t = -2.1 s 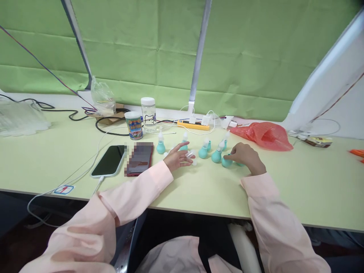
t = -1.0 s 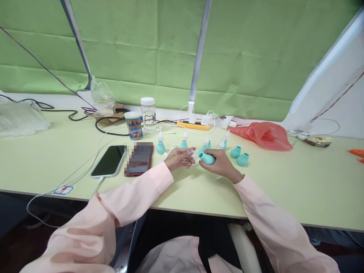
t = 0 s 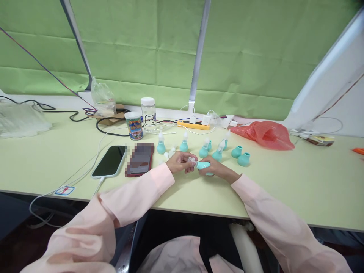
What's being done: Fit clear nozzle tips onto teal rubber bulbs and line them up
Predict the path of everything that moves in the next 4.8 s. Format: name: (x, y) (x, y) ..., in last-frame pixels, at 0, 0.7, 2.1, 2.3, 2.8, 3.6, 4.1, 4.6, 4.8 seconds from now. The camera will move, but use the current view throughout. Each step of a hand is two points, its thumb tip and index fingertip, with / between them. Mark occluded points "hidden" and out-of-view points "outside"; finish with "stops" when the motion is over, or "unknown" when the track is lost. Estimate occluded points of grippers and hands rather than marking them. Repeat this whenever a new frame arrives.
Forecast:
teal rubber bulb: (205, 166) (208, 168) (205, 168) (204, 166) (205, 163) (205, 164) (205, 165) (203, 170) (215, 165)
clear nozzle tip: (195, 162) (196, 160) (199, 158) (196, 158) (196, 156) (195, 158) (195, 159) (199, 157) (215, 151)
left hand: (199, 164)/(199, 162) (199, 160)/(202, 156) (177, 152)/(176, 151) (189, 153)/(189, 149) (191, 150)/(191, 150) (192, 154)/(193, 154) (193, 155)/(194, 155) (190, 149)/(190, 147) (174, 152)/(173, 154)
right hand: (200, 174)/(203, 172) (202, 167)/(198, 168) (201, 169)/(197, 170) (199, 170)/(197, 169) (200, 168)/(199, 168) (199, 167)/(204, 170) (199, 168)/(203, 171) (199, 164)/(199, 166) (211, 159)/(215, 160)

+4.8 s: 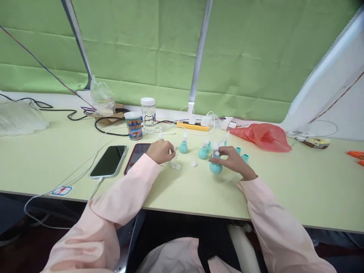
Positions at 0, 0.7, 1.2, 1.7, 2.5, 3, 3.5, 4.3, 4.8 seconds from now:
teal rubber bulb: (216, 166) (229, 159) stops
clear nozzle tip: (216, 152) (234, 150) stops
clear nozzle tip: (176, 165) (176, 165) (176, 164) (176, 164) (182, 160) (184, 162) (187, 160) (189, 157) (189, 156)
left hand: (174, 153)/(174, 154) (175, 158)/(178, 156) (174, 160)/(177, 160) (173, 159)/(173, 160) (181, 156)/(181, 157) (185, 160)/(185, 161) (186, 158)/(188, 159) (189, 160)/(190, 152) (189, 160)/(191, 153)
right hand: (211, 160)/(215, 161) (229, 155)/(232, 151) (231, 142)/(241, 134) (175, 172)/(177, 160) (189, 163)/(187, 165) (191, 163)/(188, 164) (189, 162)/(189, 162) (192, 156)/(192, 156) (192, 157)/(192, 156)

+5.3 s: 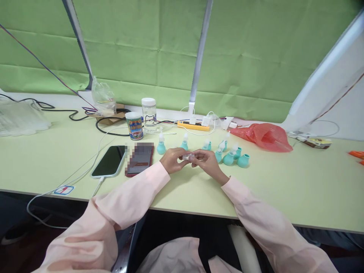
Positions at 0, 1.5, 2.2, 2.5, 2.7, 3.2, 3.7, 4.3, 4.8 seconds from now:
teal rubber bulb: (209, 146) (188, 157) (189, 167) (190, 165) (188, 163) (182, 160) (183, 161) (185, 163) (180, 158)
clear nozzle tip: (189, 157) (177, 145) (191, 156) (194, 151) (194, 157) (193, 157) (192, 160) (192, 162) (190, 156)
left hand: (191, 160)/(192, 155) (183, 147)/(180, 139) (193, 161)/(191, 153) (194, 167)/(190, 154) (192, 167)/(190, 161) (186, 163)/(188, 159) (193, 166)/(188, 160) (191, 164)/(187, 161) (188, 160)/(187, 155)
right hand: (191, 159)/(191, 156) (192, 152)/(191, 148) (193, 152)/(192, 151) (194, 156)/(193, 150) (198, 160)/(195, 153) (198, 162)/(197, 155) (194, 163)/(193, 158) (192, 162)/(190, 161) (195, 156)/(194, 156)

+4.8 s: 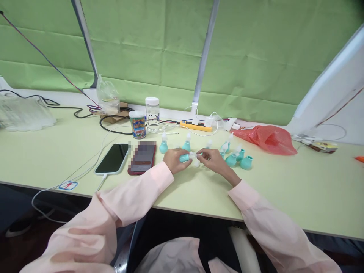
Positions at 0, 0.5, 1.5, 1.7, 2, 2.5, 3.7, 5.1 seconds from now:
teal rubber bulb: (184, 158) (183, 156) (183, 159) (184, 160) (185, 160) (184, 157) (196, 147) (195, 149)
clear nozzle tip: (193, 155) (192, 155) (195, 158) (197, 158) (197, 157) (197, 154) (202, 143) (198, 140)
left hand: (191, 160)/(190, 154) (189, 159)/(189, 155) (194, 163)/(192, 161) (195, 164)/(193, 162) (194, 161)/(194, 158) (198, 160)/(195, 158) (174, 151)/(174, 149) (175, 163)/(176, 162)
right hand: (198, 156)/(198, 156) (198, 158)/(197, 155) (203, 158)/(201, 159) (204, 159)/(203, 161) (202, 158)/(200, 158) (202, 152)/(200, 153) (204, 144)/(201, 140) (191, 160)/(191, 159)

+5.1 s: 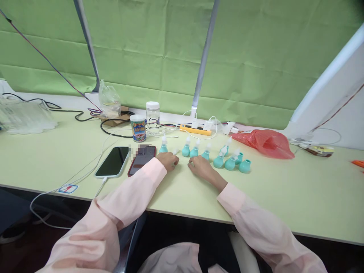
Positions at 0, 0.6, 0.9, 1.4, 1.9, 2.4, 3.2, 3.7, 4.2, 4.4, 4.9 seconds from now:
teal rubber bulb: (239, 159) (239, 159) (239, 159) (239, 159) (239, 159) (239, 159) (239, 159) (239, 159) (240, 158) (245, 144) (198, 172)
clear nozzle tip: hidden (185, 157) (187, 160) (188, 161) (188, 164) (188, 163) (190, 162) (190, 161) (189, 160) (189, 159) (186, 159)
left hand: (174, 167)/(176, 166) (185, 157)/(185, 157) (189, 156)/(189, 158) (190, 166)/(190, 158) (191, 169)/(191, 165) (191, 168)/(191, 165) (191, 159)/(190, 161) (190, 160)/(191, 158) (189, 157)/(191, 156) (189, 157)/(190, 156) (186, 155)/(183, 155)
right hand: (190, 164)/(190, 163) (185, 161)/(184, 157) (188, 160)/(187, 159) (193, 163)/(191, 163) (194, 165)/(192, 165) (193, 166)/(191, 166) (194, 165)/(188, 159) (258, 136)/(258, 133) (239, 155)/(243, 154) (246, 143)/(252, 142) (199, 170)/(202, 166)

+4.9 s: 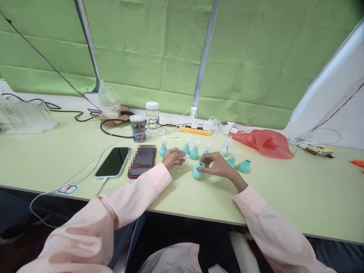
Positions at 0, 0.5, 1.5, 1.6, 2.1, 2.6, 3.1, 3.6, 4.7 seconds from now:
teal rubber bulb: (198, 171) (198, 162) (200, 165) (200, 166) (200, 169) (211, 156) (209, 159) (203, 164) (202, 164)
clear nozzle tip: (185, 159) (189, 159) (191, 162) (191, 164) (192, 167) (204, 151) (203, 154) (194, 159) (192, 158)
left hand: (186, 155)/(183, 154) (189, 155)/(185, 156) (193, 163)/(191, 161) (193, 165)/(191, 162) (196, 173)/(194, 168) (187, 160)/(191, 155) (164, 168)/(172, 163) (185, 156)/(186, 153) (189, 155)/(188, 156)
right hand: (199, 170)/(201, 166) (194, 167)/(193, 161) (200, 167)/(198, 163) (199, 168)/(197, 164) (197, 177)/(195, 175) (202, 157)/(205, 158) (199, 159)/(202, 161) (194, 166)/(198, 167) (196, 164)/(198, 165)

